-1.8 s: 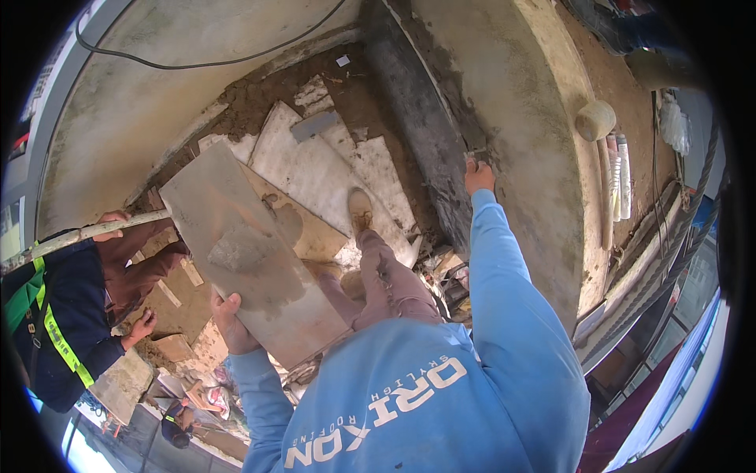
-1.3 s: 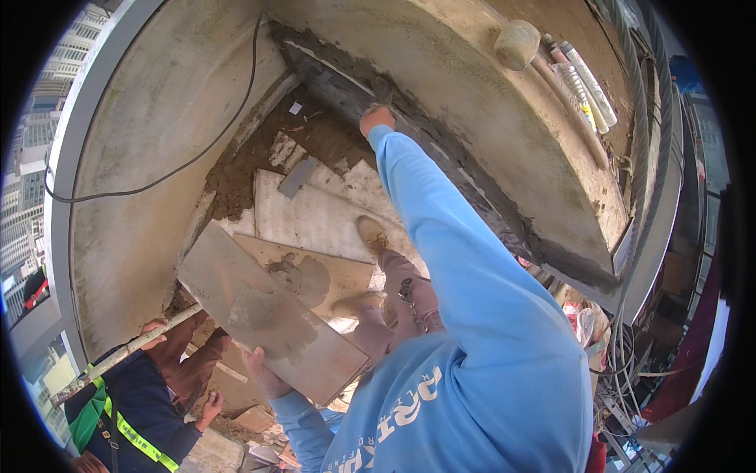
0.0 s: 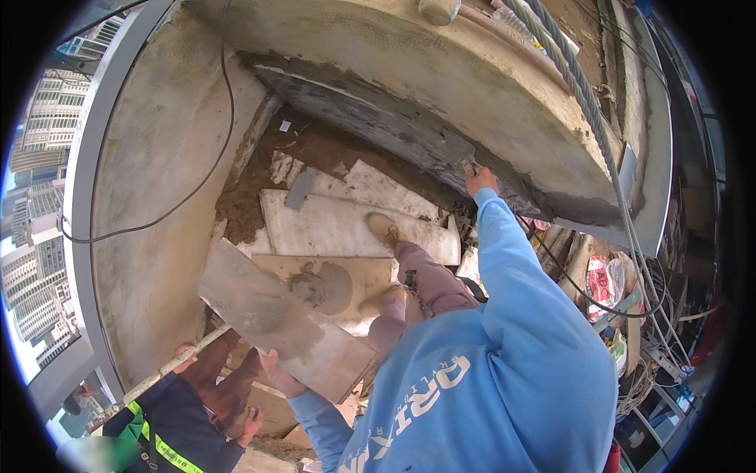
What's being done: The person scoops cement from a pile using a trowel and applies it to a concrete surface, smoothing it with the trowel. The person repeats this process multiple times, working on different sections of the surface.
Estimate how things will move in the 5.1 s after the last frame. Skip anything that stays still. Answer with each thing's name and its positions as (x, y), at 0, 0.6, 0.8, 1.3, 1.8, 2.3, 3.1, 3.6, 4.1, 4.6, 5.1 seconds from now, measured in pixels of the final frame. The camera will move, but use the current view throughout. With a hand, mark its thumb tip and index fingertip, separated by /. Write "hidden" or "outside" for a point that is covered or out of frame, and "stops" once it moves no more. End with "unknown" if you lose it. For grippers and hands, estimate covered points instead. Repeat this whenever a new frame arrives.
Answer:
rectangular tile mortar board: (285, 320) (285, 335) (287, 328) (276, 329) (278, 333) (280, 330) (285, 339) (274, 338) (278, 334) (244, 309) (224, 315)
metal pointed trowel: (463, 154) (365, 97) (409, 115) (397, 105) (388, 103) (432, 131) (365, 113) (434, 138) (455, 162) (379, 167) (233, 230)
left hand: (273, 353)/(265, 329) (275, 371)/(268, 345) (279, 367)/(269, 341) (268, 366)/(259, 340) (272, 370)/(263, 346) (270, 363)/(263, 337) (276, 371)/(271, 344) (266, 372)/(258, 344) (262, 365)/(259, 337) (231, 341)/(215, 303) (223, 350)/(199, 308)
right hand: (467, 167)/(477, 173) (361, 111)/(370, 113) (404, 126)/(413, 129) (398, 121)/(406, 123) (396, 111)/(407, 113) (443, 142)/(449, 141) (370, 129)/(377, 121) (431, 161)/(438, 160) (462, 172)/(471, 178) (439, 211)/(439, 186) (320, 239)/(279, 225)

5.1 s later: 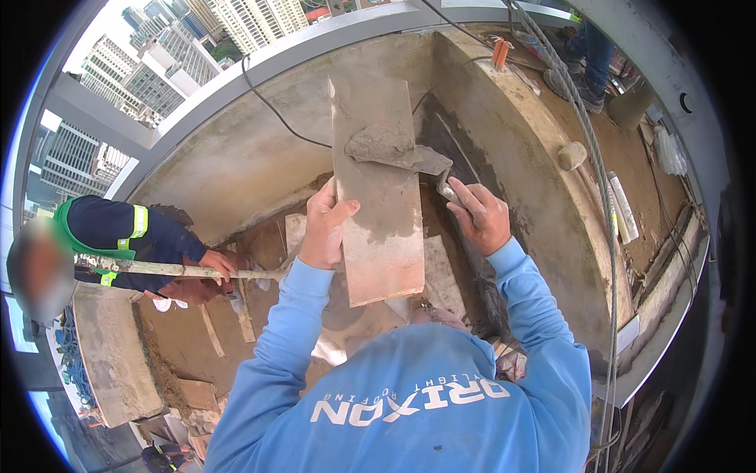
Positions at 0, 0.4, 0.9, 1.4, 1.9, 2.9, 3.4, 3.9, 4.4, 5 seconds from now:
rectangular tile mortar board: (377, 189) (341, 210) (309, 262) (326, 217) (330, 225) (322, 267) (342, 282) (343, 286) (335, 288) (334, 284)
metal pointed trowel: (423, 162) (471, 113) (519, 172) (524, 279) (526, 290) (524, 298) (534, 324) (517, 250) (530, 310) (524, 330)
left hand: (352, 204)/(360, 175) (324, 231)/(325, 205) (294, 270)/(290, 258) (311, 214)/(309, 204) (312, 223)/(317, 211) (306, 260)/(315, 252) (324, 277)/(332, 265) (325, 282)/(332, 269) (320, 284)/(325, 272) (315, 280)/(324, 271)
right hand: (452, 207)/(452, 178) (485, 147)/(498, 130) (523, 195)/(533, 188) (522, 290)/(532, 286) (523, 301)/(529, 308) (524, 309)/(524, 317) (533, 328)/(534, 337) (523, 261)/(523, 268) (531, 320)/(533, 326) (523, 335)/(516, 341)

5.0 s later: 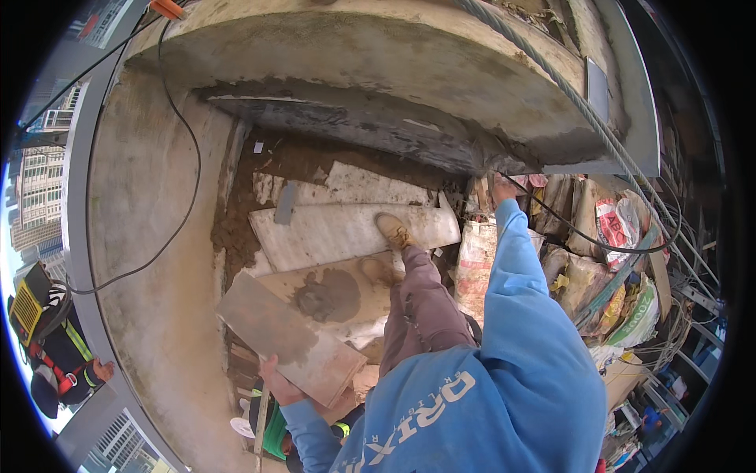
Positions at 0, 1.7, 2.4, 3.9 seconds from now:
rectangular tile mortar board: (289, 337) (292, 345) (282, 335) (307, 351)
metal pointed trowel: (489, 166) (400, 126) (494, 187) (341, 162)
left hand: (273, 358)/(273, 336) (274, 366)/(273, 348) (277, 358)/(267, 339) (315, 362)/(315, 358)
right hand: (493, 171)/(492, 180) (408, 140)/(417, 136) (492, 173)/(501, 172) (390, 181)/(393, 156)

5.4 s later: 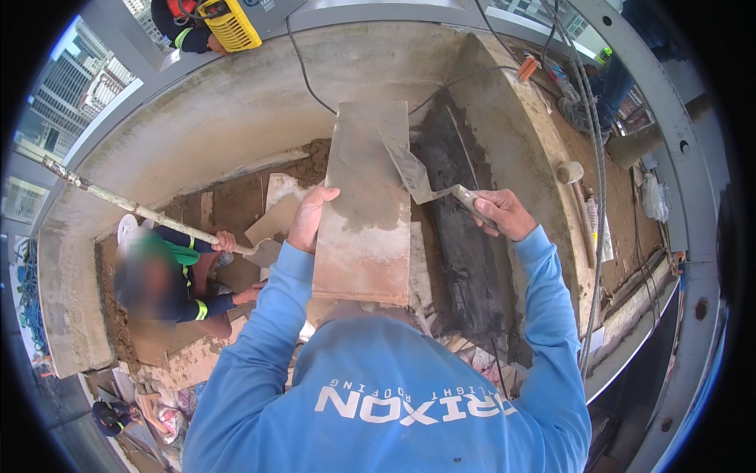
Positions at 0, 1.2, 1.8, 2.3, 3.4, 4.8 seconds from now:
rectangular tile mortar board: (367, 201) (418, 190) (404, 182) (411, 175) (353, 240) (352, 248)
metal pointed trowel: (417, 177) (475, 239) (503, 158) (455, 122) (505, 257) (498, 303)
left hand: (331, 192)/(346, 184) (391, 181)/(404, 165) (372, 193)/(385, 160) (379, 198)/(391, 165) (338, 236)/(334, 223) (338, 245)/(338, 230)
right hand: (478, 200)/(462, 203) (494, 276)/(506, 253) (500, 209)/(513, 187) (463, 180)/(472, 157) (503, 260)/(507, 266) (494, 304)/(498, 305)

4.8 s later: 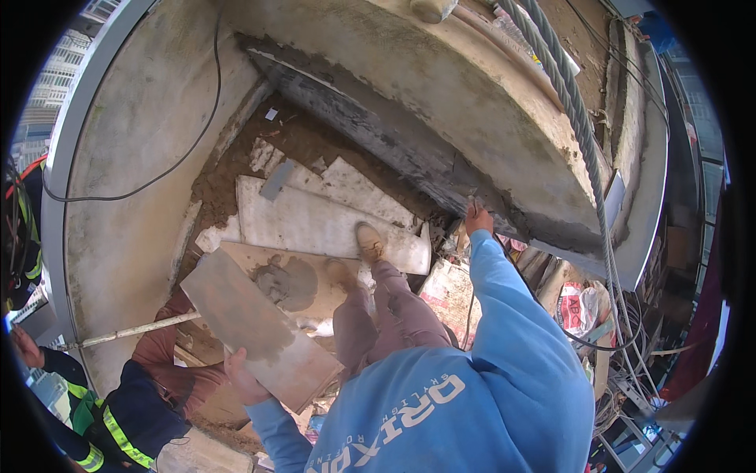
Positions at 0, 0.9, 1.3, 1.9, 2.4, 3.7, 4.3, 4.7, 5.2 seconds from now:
rectangular tile mortar board: (259, 330) (266, 321) (268, 320) (258, 313) (280, 290) (244, 311) (251, 301) (218, 270) (185, 335)
metal pointed trowel: (470, 196) (480, 203) (497, 219) (506, 231) (467, 210) (456, 210) (346, 139) (236, 208) (219, 230)
left hand: (242, 351)/(236, 324) (244, 341)/(242, 314) (244, 339)/(241, 308) (229, 331)/(233, 301) (245, 306)/(255, 279) (214, 325)/(222, 301) (221, 319)/(229, 292) (186, 305)/(189, 261) (173, 367)/(169, 334)
right hand: (466, 203)/(472, 197) (478, 212)/(483, 216) (495, 235)/(499, 242) (503, 243)/(495, 245) (482, 232)/(471, 238) (451, 214)/(457, 212) (377, 200)/(381, 176) (315, 230)/(282, 214) (322, 237)/(272, 224)

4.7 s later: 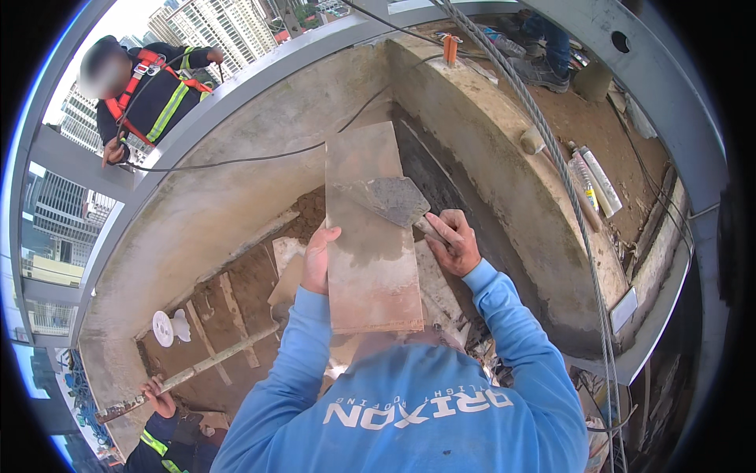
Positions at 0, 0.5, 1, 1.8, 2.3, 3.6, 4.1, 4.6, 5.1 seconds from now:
rectangular tile mortar board: (370, 227) (304, 256) (305, 265) (262, 403) (307, 383) (254, 334) (261, 341) (278, 351) (275, 310)
metal pointed trowel: (399, 202) (395, 202) (329, 229) (370, 292) (353, 293) (262, 346) (289, 283) (378, 302) (385, 302)
left hand: (335, 232)/(350, 213) (273, 270)/(288, 250) (273, 286)/(287, 261) (256, 429)/(254, 413) (302, 404)/(303, 396) (252, 346)/(247, 331) (231, 346)/(246, 328) (240, 350)/(261, 329) (247, 333)/(259, 284)
right hand: (431, 241)/(428, 216) (445, 235)/(431, 211) (402, 208)/(390, 218) (395, 296)/(403, 290) (363, 298)/(371, 295) (277, 363)/(269, 341) (325, 339)/(321, 320) (380, 341)/(388, 332) (418, 360)/(428, 331)

